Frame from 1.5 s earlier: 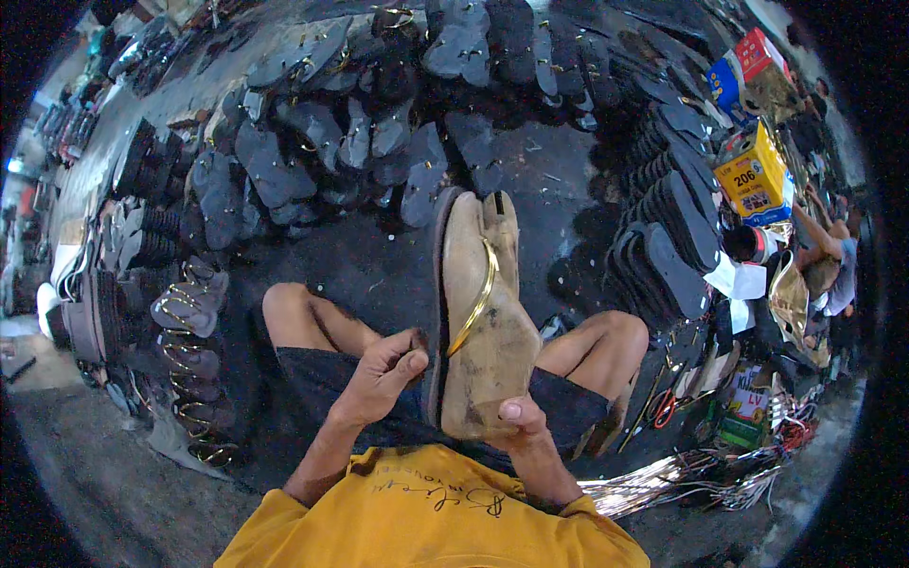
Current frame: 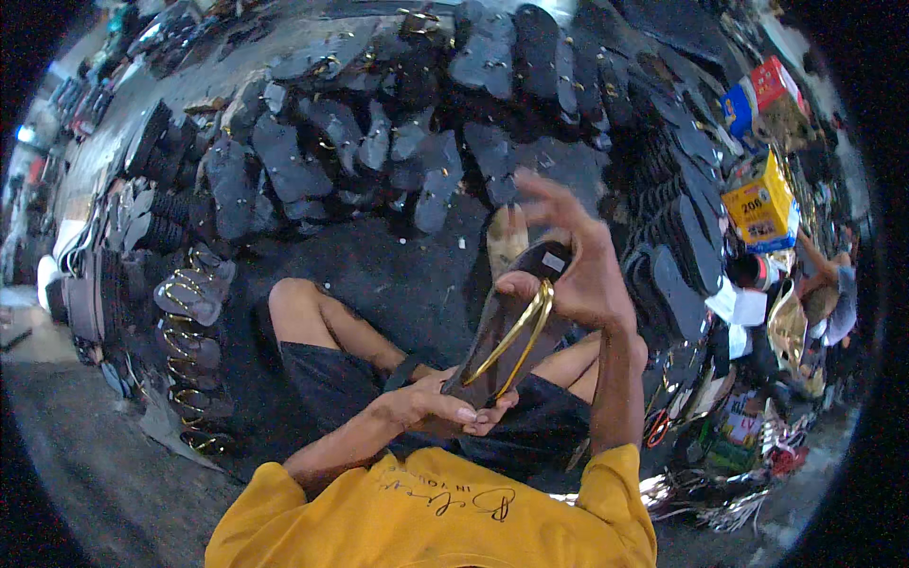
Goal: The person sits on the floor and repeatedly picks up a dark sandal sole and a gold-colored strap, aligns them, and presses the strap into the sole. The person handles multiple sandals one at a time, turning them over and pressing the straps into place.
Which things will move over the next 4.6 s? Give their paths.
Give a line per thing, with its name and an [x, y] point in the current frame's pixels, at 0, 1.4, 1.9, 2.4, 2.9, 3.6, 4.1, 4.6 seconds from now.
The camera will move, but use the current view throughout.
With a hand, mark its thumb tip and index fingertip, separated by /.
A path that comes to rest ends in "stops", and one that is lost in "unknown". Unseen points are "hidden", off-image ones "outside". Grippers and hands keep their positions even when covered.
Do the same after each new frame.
wooden shoe last: hidden [573, 268] [573, 268] [573, 268] [572, 264] [423, 310] [424, 292] [397, 343]
dark sandal with gold strap: [490, 160] [416, 278] [475, 351] [474, 355] [417, 266] [357, 244] [395, 264] [431, 323]
left hand: [464, 429]/[509, 386] [382, 317]/[340, 244] [479, 408]/[452, 312] [450, 374]/[464, 355] [401, 238]/[413, 189] [340, 216]/[329, 182] [374, 251]/[389, 234] [345, 320]/[395, 322]
right hand: [499, 288]/[514, 196] [501, 309]/[502, 292] [489, 375]/[496, 342] [478, 388]/[482, 333] [549, 290]/[589, 270] [458, 368]/[476, 322] [442, 354]/[463, 313] [451, 355]/[433, 370]

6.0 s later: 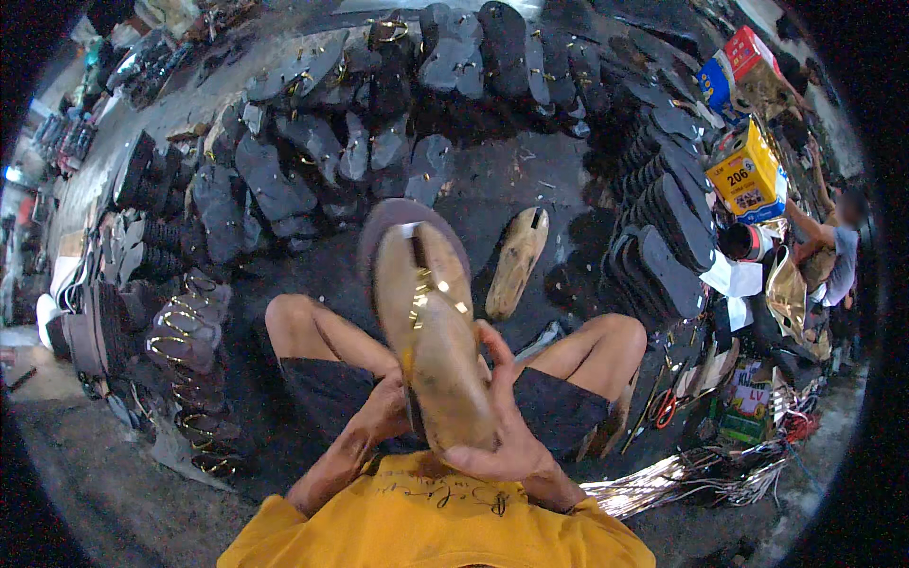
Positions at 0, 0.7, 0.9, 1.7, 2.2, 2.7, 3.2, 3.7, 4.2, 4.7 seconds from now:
wooden shoe last: [438, 341] [501, 316] [559, 263] stops
dark sandal with gold strap: [405, 291] [367, 264] [405, 279] [238, 314] [187, 401] hidden hidden hidden hidden hidden
dark sandal with gold strap: [428, 170] [428, 170] [428, 170] [477, 186] [496, 192] [408, 368] [409, 333] [407, 331] [437, 341] [442, 348]
small gold strap scrap: hidden hidden hidden hidden hidden [420, 328] [413, 312] [593, 141] hidden hidden
left hand: [421, 372]/[441, 361] [347, 269]/[393, 266] [374, 300]/[437, 291] [265, 366]/[247, 359] [209, 412]/[204, 413] [387, 421]/[386, 392] [414, 415]/[423, 409] [386, 355]/[397, 334] [429, 381]/[401, 315] [422, 378]/[427, 337]
right hand: [442, 454]/[477, 322] [506, 368]/[558, 298] [550, 277]/[579, 245] [410, 242]/[433, 201] [529, 235]/[538, 220] [490, 303]/[489, 269] [427, 317]/[427, 297] [529, 289]/[530, 262] [467, 362]/[467, 338] [477, 366]/[470, 346]

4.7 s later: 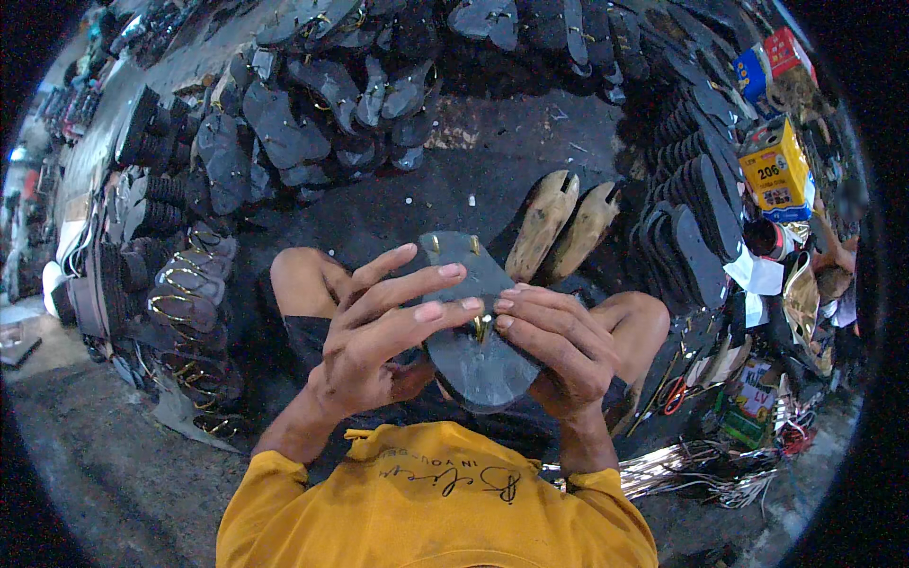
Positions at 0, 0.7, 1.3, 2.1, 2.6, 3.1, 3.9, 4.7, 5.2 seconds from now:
wooden shoe last: [582, 230] [582, 230] [483, 309] [427, 276] [408, 327] [460, 293] [494, 316] [490, 249] [477, 327]
dark sandal with gold strap: [472, 324] [428, 269] [331, 216] [428, 254] [451, 308] [476, 271] [440, 293] [490, 235] [389, 221]
left hand: [441, 351]/[454, 309] [424, 246]/[442, 191] [304, 199]/[263, 162] [399, 268]/[432, 265] [355, 301]/[418, 297] [438, 328]/[442, 281] [421, 325]/[426, 337] [446, 297]/[451, 270] [375, 231]/[420, 237]
right hand: [504, 342]/[499, 320] [571, 244]/[604, 222] [518, 342]/[515, 314] [437, 347]/[452, 302] [474, 339]/[460, 365] [486, 322]/[464, 312] [533, 386]/[477, 334] [452, 354]/[537, 257] [491, 371]/[542, 280]

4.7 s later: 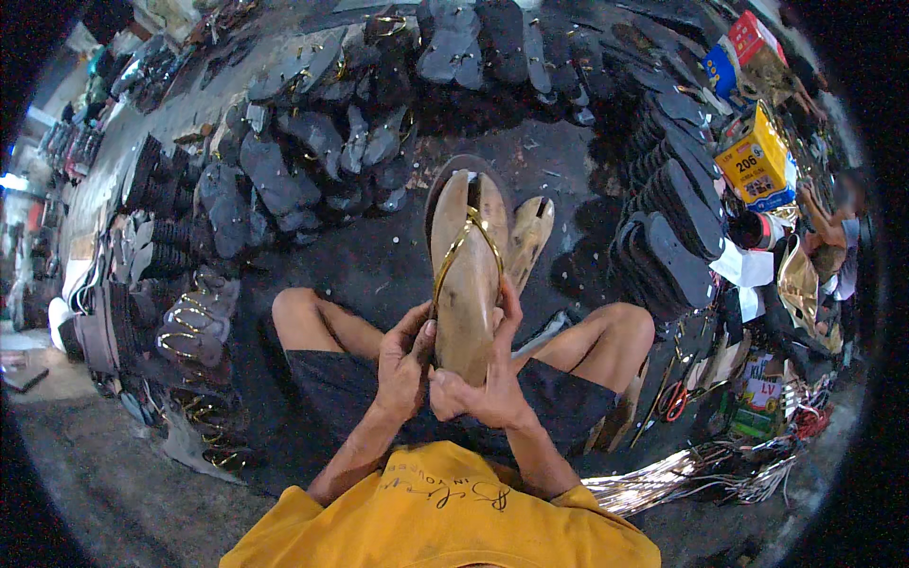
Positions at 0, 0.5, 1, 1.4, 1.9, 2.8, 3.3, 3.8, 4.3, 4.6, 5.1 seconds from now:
wooden shoe last: [466, 277] [459, 349] [522, 294] [558, 261] [558, 261] [558, 261] [558, 261] [558, 261] [525, 298] [433, 322] [416, 314]
dark sandal with gold strap: [462, 263] [375, 259] [486, 315] [310, 289] [196, 390] [196, 390] [196, 390] hidden hidden hidden hidden
dark sandal with gold strap: [386, 136] [386, 136] [386, 136] [428, 132] [483, 130] [460, 354] [456, 365] [443, 322] [351, 256] [366, 270] [395, 295]
left hand: [429, 324]/[433, 299] [364, 269]/[406, 272] [456, 387]/[492, 372] [319, 364]/[308, 351] [227, 391]/[232, 383] [455, 392]/[447, 352] [444, 393]/[438, 371] [430, 330]/[438, 294] [307, 221]/[293, 198] [338, 234]/[338, 197] [375, 286]/[394, 270]
right hand: [436, 374]/[506, 278] [472, 387]/[517, 301] [475, 284]/[486, 205] [396, 234]/[344, 171] [511, 143]/[522, 119] [479, 373]/[475, 339] [479, 385]/[473, 350] [499, 328]/[514, 292] [558, 343]/[551, 312] [471, 375]/[480, 332] [437, 374]/[450, 324]

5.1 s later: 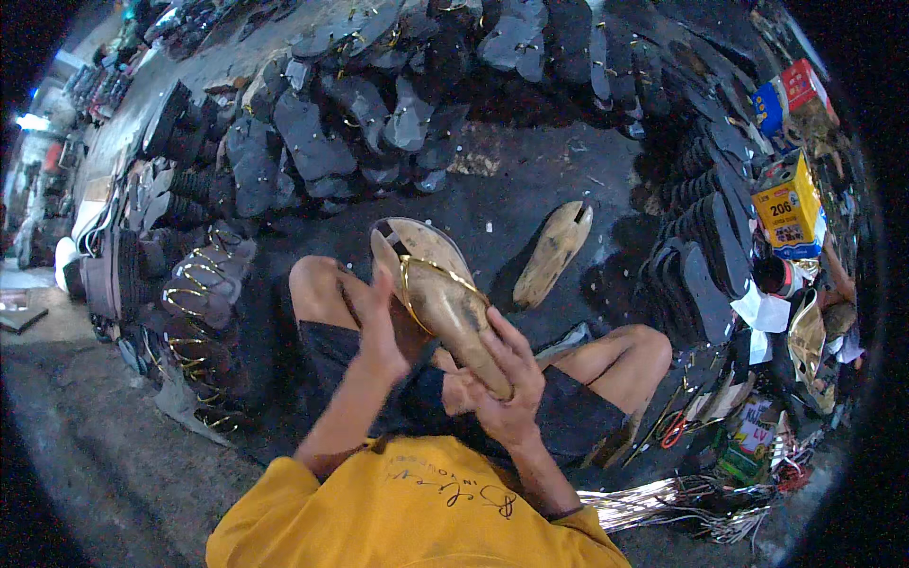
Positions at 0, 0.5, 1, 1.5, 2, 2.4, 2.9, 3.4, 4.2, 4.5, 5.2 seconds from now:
wooden shoe last: [447, 305] [435, 353] [480, 331] [507, 309] [510, 353] [503, 294] [479, 301] [589, 269] stops
dark sandal with gold strap: [430, 284] [477, 327] [501, 302] [485, 286] [458, 329] [487, 275] [465, 257] [471, 276] [190, 329] [190, 344] [194, 330]
dark sandal with gold strap: [408, 118] [408, 118] [408, 118] [408, 118] [408, 118] [408, 118] [408, 118] [408, 118] [437, 111] [446, 109] [481, 354]
left hand: [408, 269]/[429, 255] [378, 327]/[445, 332] [458, 363]/[472, 307] [458, 323]/[459, 311] [439, 362]/[441, 377] [458, 337]/[467, 333] [429, 271]/[478, 282] [440, 318]/[503, 324] [220, 344]/[205, 343] [211, 355]/[214, 351] [462, 385]/[478, 352]
right hand: [460, 372]/[482, 323] [500, 361]/[474, 360] [486, 374]/[472, 383] [471, 415]/[522, 314] [530, 430]/[491, 365] [462, 399]/[544, 294] [464, 390]/[536, 305] [546, 277]/[592, 215] [433, 145]/[423, 105] [479, 127]/[488, 102] [485, 371]/[505, 333]

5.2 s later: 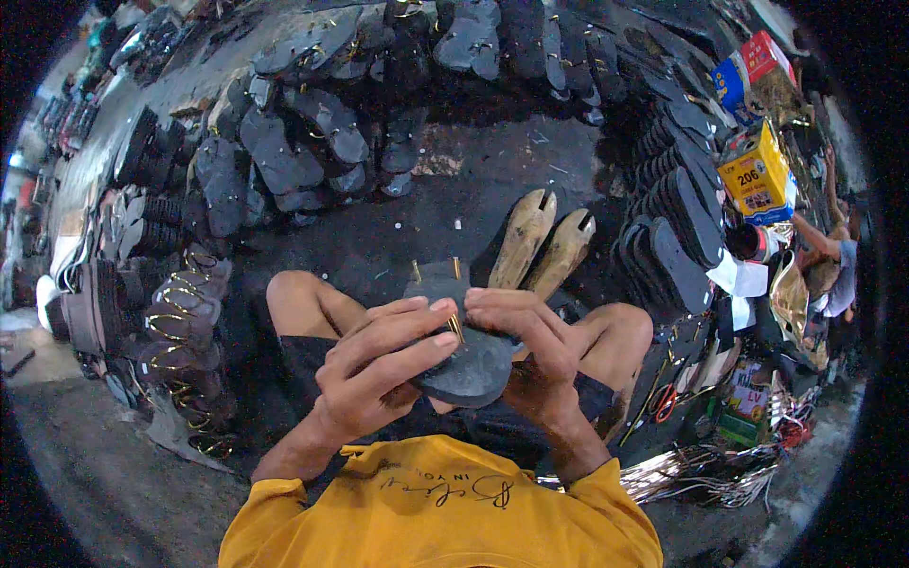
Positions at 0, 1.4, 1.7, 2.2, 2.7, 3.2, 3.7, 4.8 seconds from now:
wooden shoe last: [521, 240] [524, 237] [491, 271] [415, 284] [401, 313] [446, 318] [484, 274] [434, 344]
dark sandal with gold strap: [454, 338] [390, 259] [356, 241] [391, 273] [425, 283] [487, 284] [463, 253] [367, 216]
left hand: [441, 371]/[450, 333] [373, 226]/[358, 210] [315, 204]/[311, 181] [365, 223]/[361, 191] [371, 298]/[405, 300] [412, 380]/[432, 296] [459, 309]/[433, 272] [333, 257]/[329, 239]
right hand: [463, 356]/[476, 315] [495, 255]/[543, 228] [503, 316]/[511, 268] [445, 354]/[454, 291] [474, 334]/[461, 314] [465, 370]/[450, 380] [432, 381]/[488, 295] [429, 388]/[481, 313]

